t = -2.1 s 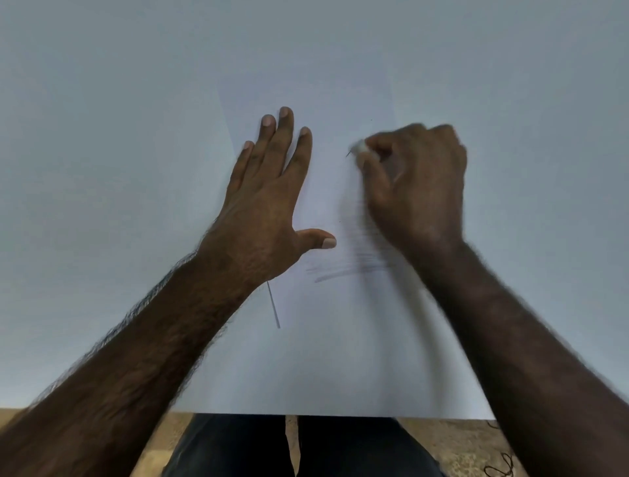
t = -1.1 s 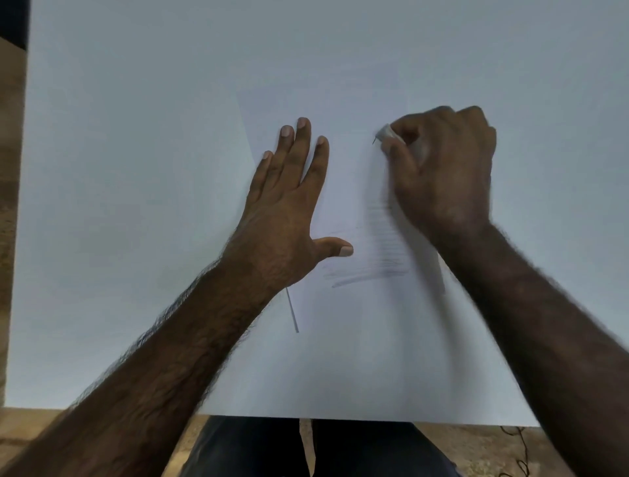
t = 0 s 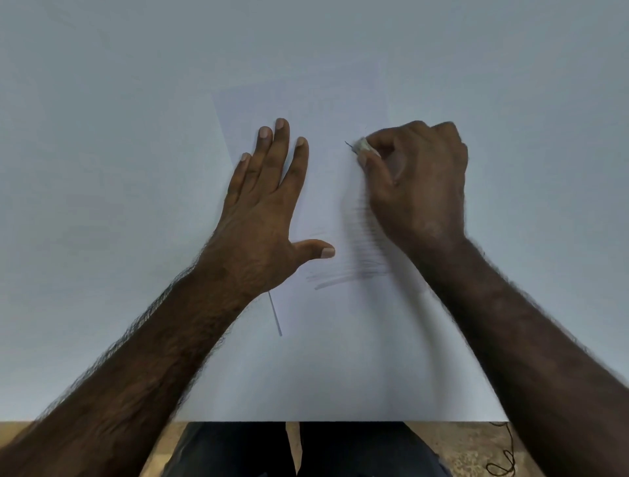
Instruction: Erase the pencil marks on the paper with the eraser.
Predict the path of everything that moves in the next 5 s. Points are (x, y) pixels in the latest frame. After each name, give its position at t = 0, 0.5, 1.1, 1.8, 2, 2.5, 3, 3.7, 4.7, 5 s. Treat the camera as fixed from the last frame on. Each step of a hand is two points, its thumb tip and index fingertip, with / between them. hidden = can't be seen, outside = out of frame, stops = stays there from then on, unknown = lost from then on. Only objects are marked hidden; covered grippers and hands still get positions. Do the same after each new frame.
small white eraser: (364, 147) (352, 194) (341, 176) (299, 249) (340, 173) (345, 168) (348, 167) (369, 179) (361, 182) (343, 202)
left hand: (336, 243)/(296, 134) (328, 267)/(283, 162) (324, 274)/(274, 163) (324, 269)/(274, 163) (324, 274)/(273, 163) (325, 275)/(275, 164) (344, 259)/(311, 148) (341, 262)/(318, 154) stops
right hand: (373, 146)/(373, 150) (360, 196)/(359, 195) (348, 178)/(348, 182) (312, 252)/(306, 249) (347, 168)/(350, 177) (350, 164)/(354, 170) (355, 166)/(355, 162) (377, 180)/(376, 187) (370, 185)/(368, 184) (356, 201)/(352, 201)

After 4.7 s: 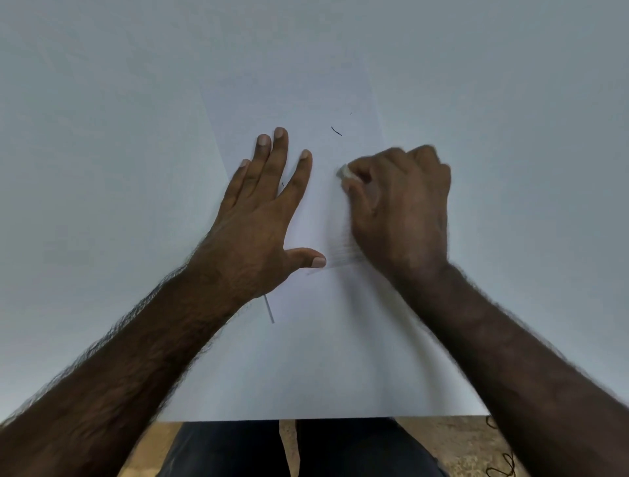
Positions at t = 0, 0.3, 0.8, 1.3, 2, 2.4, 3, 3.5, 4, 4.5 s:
small white eraser: (347, 173) (329, 194) (312, 227) (356, 148) (288, 272) (290, 255) (284, 277) (342, 207) (316, 272) (344, 255)
white sheet of paper: (313, 179) (312, 179) (313, 180) (309, 182) (304, 184) (304, 185) (304, 187) stops
left hand: (328, 253)/(302, 145) (328, 253)/(301, 146) (329, 253)/(302, 148) (324, 262)/(298, 159) (313, 289)/(259, 183) (310, 291)/(258, 183) (310, 291)/(260, 185) (311, 301)/(270, 197) (308, 308)/(271, 200) (308, 307)/(269, 198)
right hand: (356, 176)/(354, 176) (343, 192)/(339, 192) (328, 235)/(323, 228) (366, 148)/(366, 149) (303, 281)/(300, 271) (307, 261)/(300, 254) (302, 287)/(295, 279) (351, 210)/(351, 209) (328, 276)/(324, 271) (357, 261)/(354, 257)

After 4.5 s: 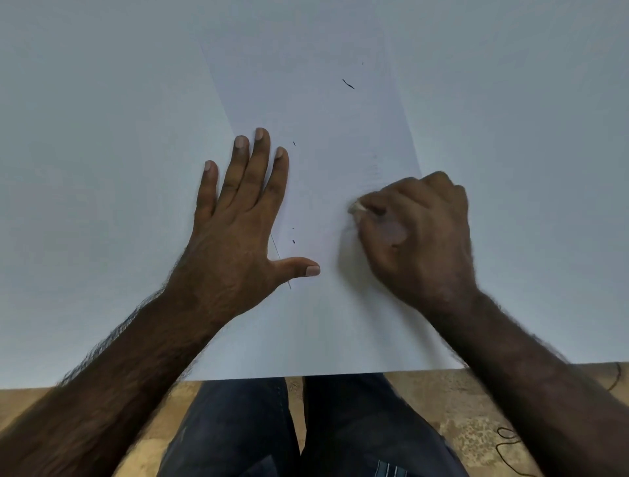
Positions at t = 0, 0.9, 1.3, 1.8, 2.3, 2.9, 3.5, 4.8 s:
small white eraser: (358, 208) (367, 201) (363, 179) (361, 174) (354, 172) (312, 219) (365, 136) (366, 174)
left hand: (323, 261)/(277, 149) (322, 260)/(276, 150) (322, 260)/(278, 149) (322, 262)/(278, 149) (322, 261)/(278, 149) (323, 257)/(279, 151) (329, 243)/(278, 144) (347, 254)/(317, 129)
right hand: (372, 213)/(369, 209) (374, 203)/(372, 202) (377, 180)/(375, 181) (376, 178)/(371, 178) (367, 175)/(364, 176) (328, 224)/(322, 215) (379, 135)/(375, 134) (383, 178)/(378, 173)

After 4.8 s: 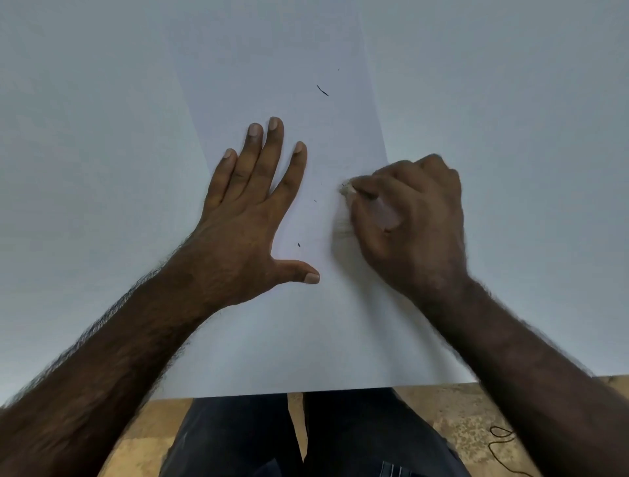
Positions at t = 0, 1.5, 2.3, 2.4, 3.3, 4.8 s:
small white eraser: (349, 189) (352, 157) (343, 185) (337, 212) (323, 243) (373, 170)
right hand: (366, 193)/(362, 188) (360, 158)/(357, 160) (351, 185)/(352, 180) (346, 216)/(347, 209) (332, 252)/(329, 241) (389, 175)/(379, 172)

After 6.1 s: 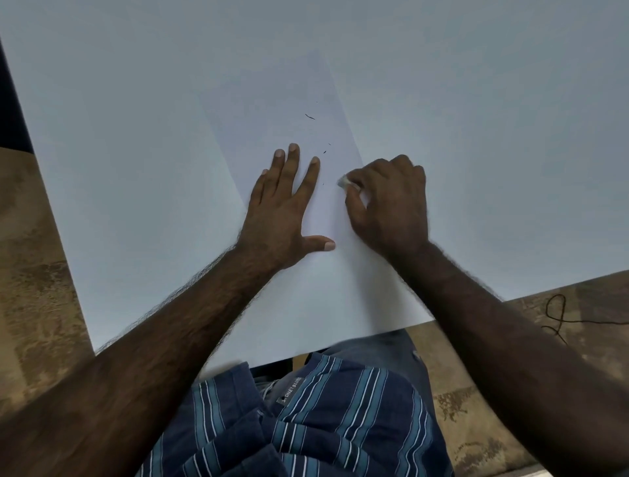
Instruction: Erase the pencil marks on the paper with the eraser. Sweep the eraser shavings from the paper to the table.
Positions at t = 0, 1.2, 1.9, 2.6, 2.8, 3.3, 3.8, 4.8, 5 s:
small white eraser: (347, 183) (352, 201) (334, 213) (331, 163) (321, 189) (318, 189) (323, 131) (341, 148) (342, 156)
left hand: (339, 241)/(311, 155) (338, 241)/(311, 156) (338, 240)/(305, 154) (339, 240)/(300, 155) (338, 239)/(302, 154) (341, 240)/(303, 155) (341, 239)/(303, 155) (335, 220)/(299, 153) (309, 173)/(295, 145)
right hand: (357, 185)/(356, 181) (365, 201)/(362, 201) (342, 218)/(338, 212) (340, 163)/(339, 161) (331, 187)/(330, 186) (330, 190)/(327, 186) (337, 131)/(334, 128) (344, 145)/(342, 148) (345, 152)/(341, 153)

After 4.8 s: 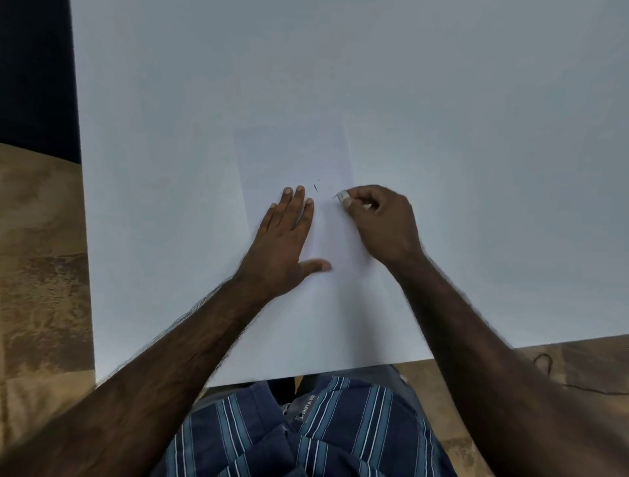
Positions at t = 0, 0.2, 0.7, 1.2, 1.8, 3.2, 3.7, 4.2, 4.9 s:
small white eraser: (343, 197) (343, 205) (328, 205) (320, 218) (342, 200) (342, 202) (308, 209) (250, 183) (200, 154)
left hand: (330, 257)/(307, 196) (313, 215)/(305, 190) (328, 201)/(328, 195) (314, 214)/(324, 220) (277, 226)/(283, 204) (292, 207)/(299, 207) (307, 206)/(307, 200) (243, 192)/(239, 179) (194, 156)/(190, 155)
right hand: (346, 195)/(345, 197) (346, 202)/(342, 202) (337, 210)/(328, 211) (325, 217)/(320, 218) (348, 201)/(348, 199) (348, 207)/(350, 203) (319, 216)/(322, 203) (326, 230)/(330, 204) (328, 226)/(334, 201)

